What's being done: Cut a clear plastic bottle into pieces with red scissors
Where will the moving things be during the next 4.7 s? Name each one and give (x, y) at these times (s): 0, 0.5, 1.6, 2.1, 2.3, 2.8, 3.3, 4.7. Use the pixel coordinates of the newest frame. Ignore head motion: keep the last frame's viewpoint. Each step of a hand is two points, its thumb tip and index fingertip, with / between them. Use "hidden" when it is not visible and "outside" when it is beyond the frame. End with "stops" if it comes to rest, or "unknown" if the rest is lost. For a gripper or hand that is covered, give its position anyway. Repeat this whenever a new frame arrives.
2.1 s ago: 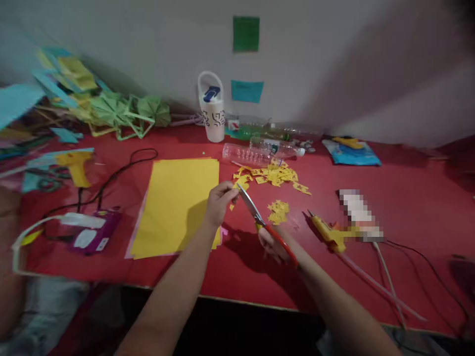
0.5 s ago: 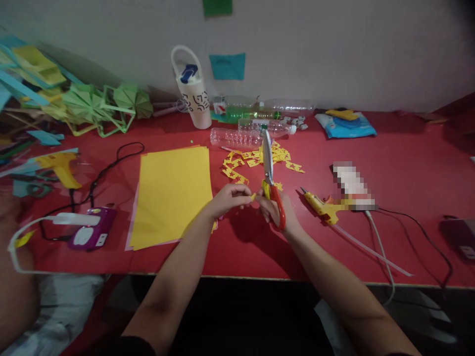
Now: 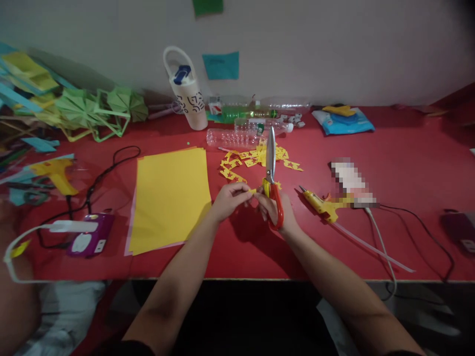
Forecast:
scissors with red and yellow handles: (272, 184) (256, 203) stops
small yellow paper cutout: (254, 192) (223, 173) stops
left hand: (255, 195)/(249, 199) (224, 176)/(222, 179) (226, 178)/(225, 181) (226, 180)/(225, 182) (226, 180)/(225, 182) (224, 180)/(225, 184) stops
right hand: (250, 189)/(259, 197) (243, 219)/(262, 218) (245, 216)/(266, 217) stops

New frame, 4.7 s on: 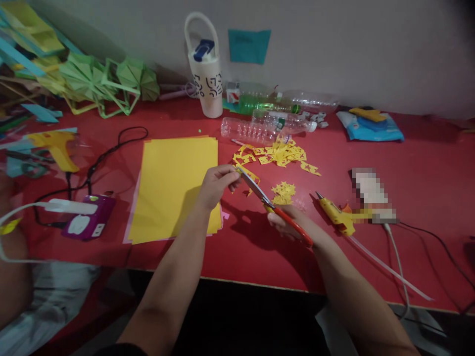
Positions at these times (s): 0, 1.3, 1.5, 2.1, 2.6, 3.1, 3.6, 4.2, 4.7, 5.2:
scissors with red and yellow handles: (271, 207) (266, 206) (266, 208) (266, 207) (267, 206) (267, 205) (306, 184) (292, 185) (283, 197) (247, 171)
left hand: (239, 174)/(238, 182) (240, 172)/(237, 185) (240, 171)/(237, 185) (240, 174)/(237, 185) (242, 173)/(239, 184) (240, 173)/(239, 185) (265, 198)/(263, 208) (268, 197)/(277, 187) (290, 204)/(288, 203) (255, 173)/(252, 177)
right hand: (260, 218)/(279, 223) (255, 216)/(269, 227) (253, 215)/(268, 227) (255, 217)/(269, 227) (255, 216)/(269, 227) (255, 217)/(271, 227) (284, 188)/(293, 202) (282, 194)/(294, 201) (287, 223)/(282, 204) (342, 212)/(323, 198)

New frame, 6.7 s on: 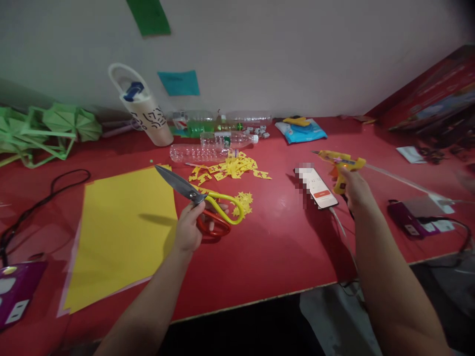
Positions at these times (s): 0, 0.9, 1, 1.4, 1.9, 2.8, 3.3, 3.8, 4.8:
scissors with red and yellow handles: (203, 200) (210, 200) (214, 202) (224, 199) (279, 173) (268, 183) (269, 182) (270, 181) (253, 154)
yellow hot glue gun: (343, 163) (302, 174) (297, 174) (293, 171) stops
pink pencil: (194, 165) (194, 165) (194, 165) (194, 165) (194, 165) (194, 165) (194, 165) (205, 167) (204, 179)
small pink paper scrap: (187, 243) (187, 243) (187, 243) (187, 243) (187, 243) (190, 243) (200, 222) (217, 193) (217, 193)
left hand: (209, 199)/(212, 204) (215, 202)/(216, 204) (219, 203)/(218, 206) (225, 196)/(232, 195) (211, 216)/(201, 181) (192, 238)/(190, 213) (200, 223)/(193, 197) (197, 159)/(200, 158) (186, 183)/(184, 186)
right hand: (333, 169)/(330, 172) (292, 178)/(304, 185) (289, 174)/(308, 181) (237, 223)/(231, 207) (278, 189)/(279, 181) (269, 195)/(268, 190) unknown

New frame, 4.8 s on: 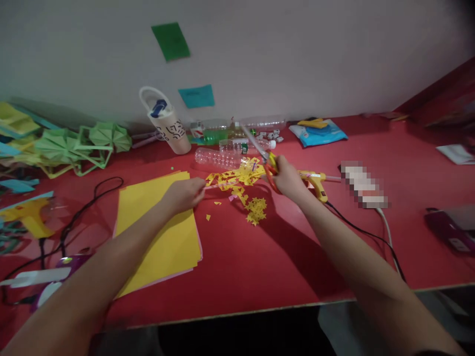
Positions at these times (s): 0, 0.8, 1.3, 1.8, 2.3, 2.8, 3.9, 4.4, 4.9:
scissors with red and yellow handles: (266, 160) (323, 111) (332, 105) (336, 103) (316, 108) (297, 114) (232, 180) stops
clear ribbed plastic bottle without cap: (221, 158) (256, 98) (257, 94) (265, 99) (248, 113) (246, 132) (195, 185) (211, 193) (216, 197)
yellow and black utility knife: (314, 124) (314, 124) (314, 124) (314, 124) (314, 124) (314, 124) (314, 124) (314, 124) (299, 148)
pink pencil: (220, 186) (220, 165) stops
bunch of yellow paper offcuts: (243, 175) (245, 175) (252, 173) (261, 164) (250, 167) stops
left hand: (203, 189)/(201, 192) (208, 168)/(207, 170) (231, 211)/(238, 182) (257, 165)/(256, 144) (234, 171)/(229, 170) (247, 176)/(247, 170) (201, 194)/(209, 195) (209, 199)/(218, 203) (208, 200)/(222, 205)
right hand: (264, 177)/(268, 168) (285, 125)/(305, 130) (293, 116)/(313, 124) (300, 113)/(319, 124) (282, 119)/(301, 128) (265, 128)/(284, 134) (244, 179)/(240, 175) (276, 138)/(271, 136) unknown

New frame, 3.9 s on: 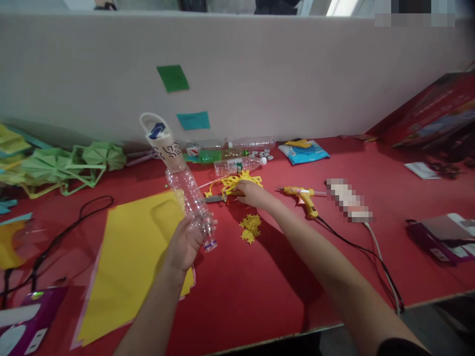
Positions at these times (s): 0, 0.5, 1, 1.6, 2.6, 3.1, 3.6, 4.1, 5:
clear ribbed plastic bottle without cap: (191, 203) (207, 213) (211, 216) (196, 207) (195, 215) (201, 213) (220, 220) (225, 228) (224, 231)
yellow and black utility knife: (298, 144) (298, 144) (288, 166) (268, 208) (263, 217) (266, 221) (258, 214) (262, 211) (245, 242)
pile of yellow paper stars: (250, 227) (250, 227) (250, 227) (250, 227) (266, 219) (274, 215) hidden hidden (281, 220)
left hand: (196, 212)/(204, 212) (204, 217)/(213, 221) (203, 217)/(217, 222) (184, 208)/(201, 215) (183, 213)/(199, 224) (189, 213)/(203, 222) (219, 231)/(216, 216) (219, 248)/(215, 237) (210, 235)/(215, 235)
right hand: (239, 195)/(234, 192) (267, 157)/(262, 154) unknown

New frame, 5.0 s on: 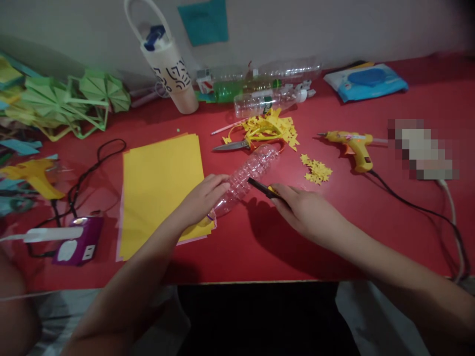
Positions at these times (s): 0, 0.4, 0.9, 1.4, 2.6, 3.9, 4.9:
clear ribbed plastic bottle without cap: (243, 179) (243, 178) (244, 177) (244, 169) (253, 175) (247, 164) (249, 166)
yellow and black utility knife: (269, 192) (268, 191) (268, 191) (269, 182) (265, 190) (262, 184) hidden
left hand: (228, 181)/(233, 184) (244, 198)/(231, 187) (241, 195)/(230, 189) (242, 185)/(232, 179) (246, 189)/(237, 180) (241, 177)/(232, 174) (239, 188)/(232, 172)
right hand: (275, 199)/(272, 201) (274, 200)/(271, 199) (277, 200)/(273, 197) (279, 189)/(278, 190) (279, 194)/(271, 195) (276, 186)/(268, 188) unknown

